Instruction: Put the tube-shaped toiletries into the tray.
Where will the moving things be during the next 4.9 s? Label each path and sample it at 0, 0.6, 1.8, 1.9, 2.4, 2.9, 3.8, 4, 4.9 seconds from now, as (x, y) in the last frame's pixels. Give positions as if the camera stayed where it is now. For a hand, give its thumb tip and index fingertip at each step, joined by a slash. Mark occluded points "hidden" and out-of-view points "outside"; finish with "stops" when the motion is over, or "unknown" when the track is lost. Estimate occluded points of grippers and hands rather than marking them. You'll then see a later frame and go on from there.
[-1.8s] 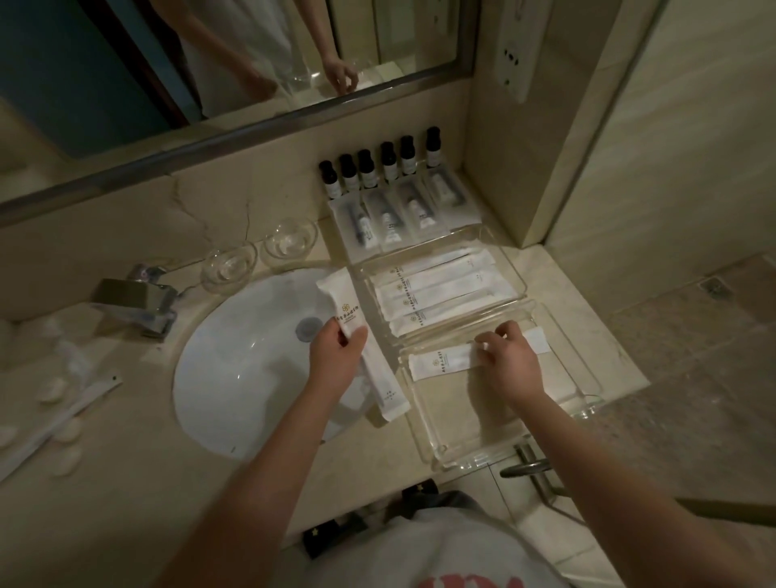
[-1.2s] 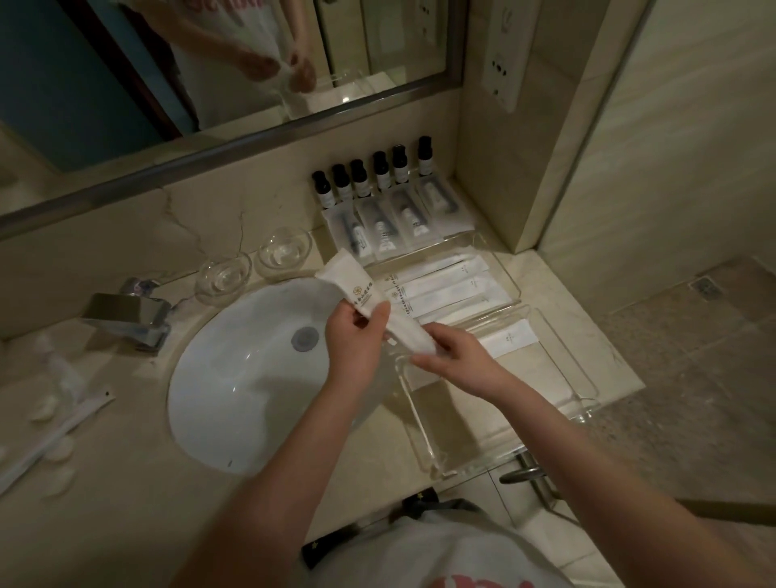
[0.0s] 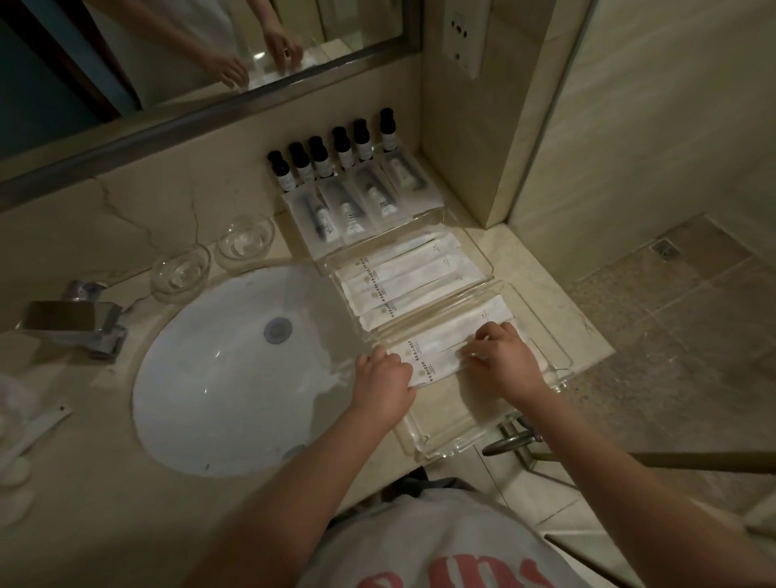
long white toiletry packet: (22, 441) (22, 441) (22, 441) (22, 441) (10, 462) outside outside outside (202, 370)
long white toiletry packet: (15, 398) (15, 398) (15, 398) (15, 398) (15, 398) (15, 398) outside outside (279, 361)
left hand: (416, 379)/(403, 373) (412, 375)/(405, 350) outside outside outside outside outside outside (202, 365)/(206, 363)
right hand: (469, 366)/(466, 358) (458, 367)/(454, 353) (63, 456)/(37, 431) (40, 451)/(24, 426) (18, 430)/(13, 423) outside (15, 398)/(30, 401) (3, 422)/(21, 435) (280, 378)/(275, 353)

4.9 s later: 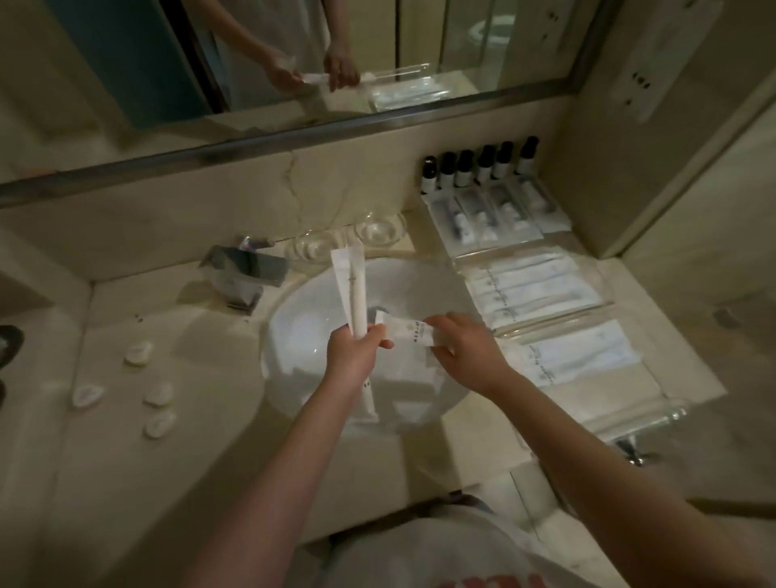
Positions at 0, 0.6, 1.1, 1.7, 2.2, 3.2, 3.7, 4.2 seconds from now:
long white toiletry packet: (356, 333) (478, 338) (495, 337) (496, 338) (522, 359) (597, 404) stops
long white toiletry packet: (439, 336) (607, 374) (597, 383) (596, 384) (610, 383) stops
left hand: (379, 325)/(379, 324) (501, 331)/(496, 339) (513, 331)/(512, 339) (513, 333)/(514, 338) (548, 367)/(548, 365) (565, 431)/(563, 412) (556, 412)/(544, 378) (552, 407)/(541, 367)
right hand: (437, 351)/(428, 330) (592, 390)/(564, 367) (592, 415)/(562, 381) (583, 396)/(585, 388) (559, 306)/(562, 310) (668, 385)/(669, 383) (601, 398)/(594, 361) (576, 386)/(573, 345)

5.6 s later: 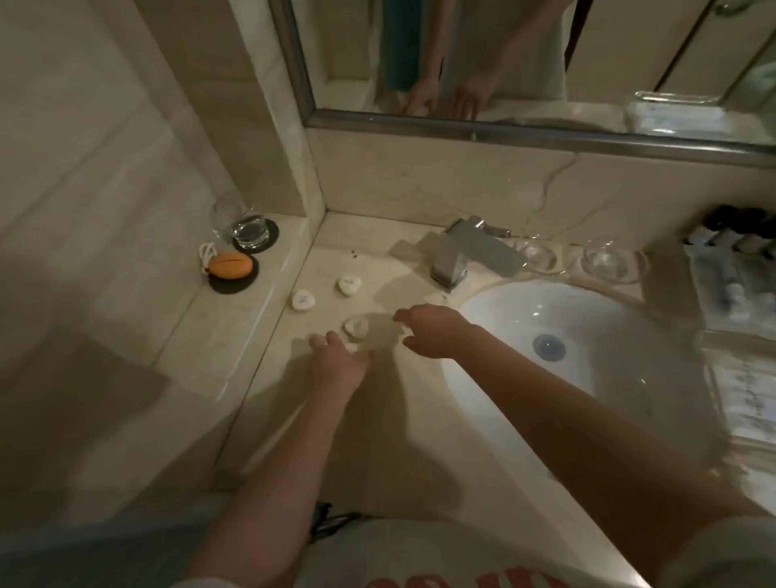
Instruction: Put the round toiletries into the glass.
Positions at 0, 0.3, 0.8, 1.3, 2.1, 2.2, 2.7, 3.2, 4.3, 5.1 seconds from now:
small round white wrapped soap: (358, 355) (352, 353) (324, 352) (341, 339) (578, 286) (589, 278) (589, 253) (606, 250) stops
small round white wrapped soap: (356, 326) (356, 326) (350, 325) (393, 311) (644, 297) (656, 290) (628, 260) (623, 263) (625, 261) (630, 259)
left hand: (367, 350)/(334, 342) (356, 352)/(334, 341) (330, 362)/(318, 333) (354, 344)/(335, 331) (601, 292)/(573, 270) (610, 285)/(583, 263) (602, 261)/(583, 246) (619, 254)/(597, 245) (605, 264)/(597, 248) (600, 263)/(583, 240)
right hand: (405, 334)/(393, 310) (387, 324)/(377, 303) (350, 328)/(343, 321) (383, 322)/(375, 300) (634, 308)/(643, 284) (652, 302)/(657, 278) (626, 262)/(635, 249) (625, 265)/(628, 250) (629, 263)/(630, 245) (648, 270)/(649, 240)

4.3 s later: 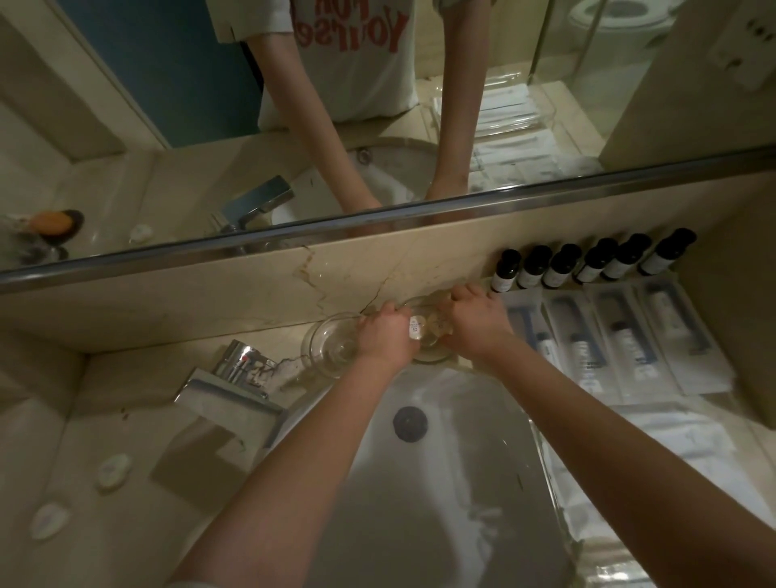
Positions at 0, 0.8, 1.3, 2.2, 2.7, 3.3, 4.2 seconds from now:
small round white wrapped soap: (440, 325) (432, 336) (426, 345) (426, 345) (426, 345) (426, 345) hidden
small round white wrapped soap: (50, 520) (50, 520) (50, 520) (43, 505) (72, 511) (91, 496) (340, 346)
small round white wrapped soap: (113, 472) (113, 472) (113, 472) (106, 465) (117, 469) (142, 492) (412, 344)
left hand: (417, 338)/(409, 314) (351, 412)/(332, 373) (155, 555)/(140, 514) (50, 537)/(28, 493) (56, 533)/(53, 507) (81, 526)/(70, 485) (345, 360)/(331, 341)
right hand: (440, 332)/(441, 303) (407, 410)/(404, 359) (205, 556)/(203, 496) (83, 500)/(103, 452) (110, 480)/(107, 468) (128, 521)/(119, 492) (410, 366)/(390, 330)

